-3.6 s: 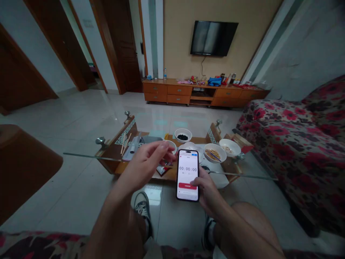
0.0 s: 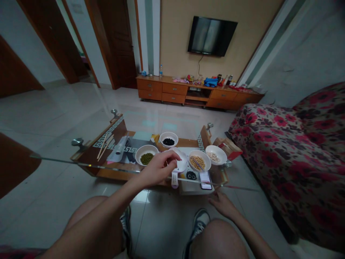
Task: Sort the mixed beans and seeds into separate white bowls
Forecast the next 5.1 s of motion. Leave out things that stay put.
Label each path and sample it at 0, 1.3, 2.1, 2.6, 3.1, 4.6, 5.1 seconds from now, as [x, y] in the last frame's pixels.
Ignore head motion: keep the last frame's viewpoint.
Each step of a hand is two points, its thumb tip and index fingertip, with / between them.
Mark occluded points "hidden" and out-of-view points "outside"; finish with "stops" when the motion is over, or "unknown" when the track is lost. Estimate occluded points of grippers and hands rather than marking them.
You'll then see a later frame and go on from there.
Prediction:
white bowl (for green mung beans): [146, 156] [148, 157] [166, 145] [166, 146] [165, 147] [167, 149] [168, 149]
blue tweezers: [198, 164] [197, 162] [208, 155] [219, 158] hidden hidden hidden
left hand: [176, 161]/[180, 162] [141, 158]/[145, 153] [161, 148]/[159, 145] [162, 148]/[160, 146] [160, 148]/[158, 146] [163, 151]/[162, 145] [164, 150]/[162, 143]
right hand: [209, 195]/[212, 192] [196, 163]/[197, 163] [208, 160]/[210, 157] [214, 160]/[216, 163] unknown

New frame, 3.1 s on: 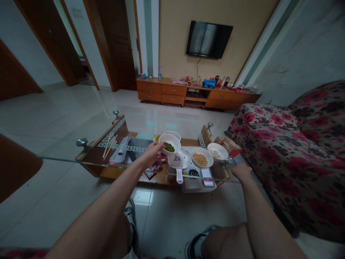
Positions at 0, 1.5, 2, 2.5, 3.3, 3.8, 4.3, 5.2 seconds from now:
white bowl (for green mung beans): [169, 145] [172, 146] [172, 146] [173, 146] [173, 146] [175, 144] [174, 141] [146, 146]
white bowl (for yellow soybeans): [202, 158] hidden [200, 154] [190, 149] [188, 150] [186, 150] [186, 150] [195, 145]
left hand: [165, 145]/[163, 144] [168, 148]/[167, 142] [169, 147]/[167, 141] [174, 151]/[170, 139] [176, 154]/[175, 138] [175, 155]/[175, 138] [174, 152]/[173, 136] [143, 143]/[142, 139]

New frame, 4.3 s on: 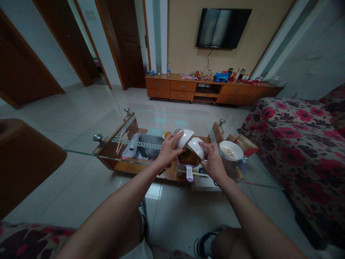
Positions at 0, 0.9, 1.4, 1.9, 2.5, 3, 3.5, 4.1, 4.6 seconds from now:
white bowl (for green mung beans): [184, 138] [156, 142] stops
white bowl (for yellow soybeans): [197, 147] [206, 143] stops
white bowl (for black beans): [177, 131] [177, 131] [177, 131] [177, 131] [177, 131] [191, 132] [191, 127] [186, 139] [188, 141]
white bowl (for pale seeds): [231, 151] [231, 151] [231, 151] [231, 151] [231, 151] [231, 149] [233, 145] [209, 143] [201, 145]
left hand: [185, 149]/[183, 133] [153, 139]/[152, 136] [152, 141]/[152, 137] [152, 138]/[147, 135] [179, 135]/[176, 133] [180, 137]/[177, 136] [179, 133]/[173, 128] [179, 144]/[174, 131] [185, 150]/[182, 132]
right hand: [200, 157]/[199, 143] [207, 146]/[210, 143] [206, 145]/[210, 142] [207, 144]/[210, 142] [219, 150]/[215, 151] [230, 149]/[226, 150] [229, 148]/[233, 147] [210, 149]/[217, 139] [199, 153]/[207, 139]

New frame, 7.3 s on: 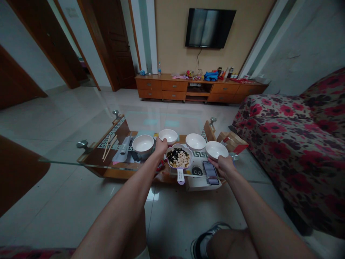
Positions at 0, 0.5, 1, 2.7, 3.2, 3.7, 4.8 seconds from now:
left hand: [167, 137]/[163, 135] [168, 139]/[162, 136] [169, 153]/[166, 148] [168, 160]/[168, 153] stops
right hand: [214, 155]/[221, 149] [208, 148]/[215, 139] [180, 159]/[176, 162] [176, 161]/[171, 158] [178, 166]/[168, 155] [177, 164]/[169, 158] [177, 157]/[172, 157]

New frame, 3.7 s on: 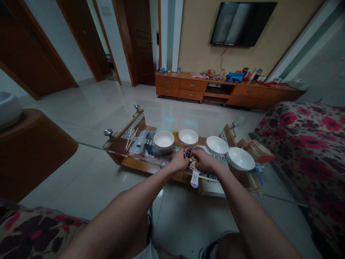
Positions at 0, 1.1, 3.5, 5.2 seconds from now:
right hand: [198, 166]/[190, 158] [198, 158]/[193, 157] [197, 158]/[190, 154] [195, 149]/[191, 152]

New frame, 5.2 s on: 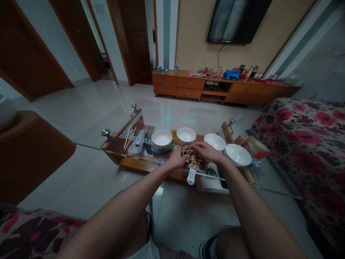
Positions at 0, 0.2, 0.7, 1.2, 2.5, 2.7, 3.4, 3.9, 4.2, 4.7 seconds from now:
right hand: [192, 147]/[189, 149] [193, 145]/[188, 148] [200, 154]/[191, 147] [197, 157]/[189, 154] [196, 159]/[188, 158] [196, 160]/[187, 159] [197, 157]/[188, 155] [197, 157]/[187, 154] [198, 158]/[188, 155] [200, 159]/[190, 158]

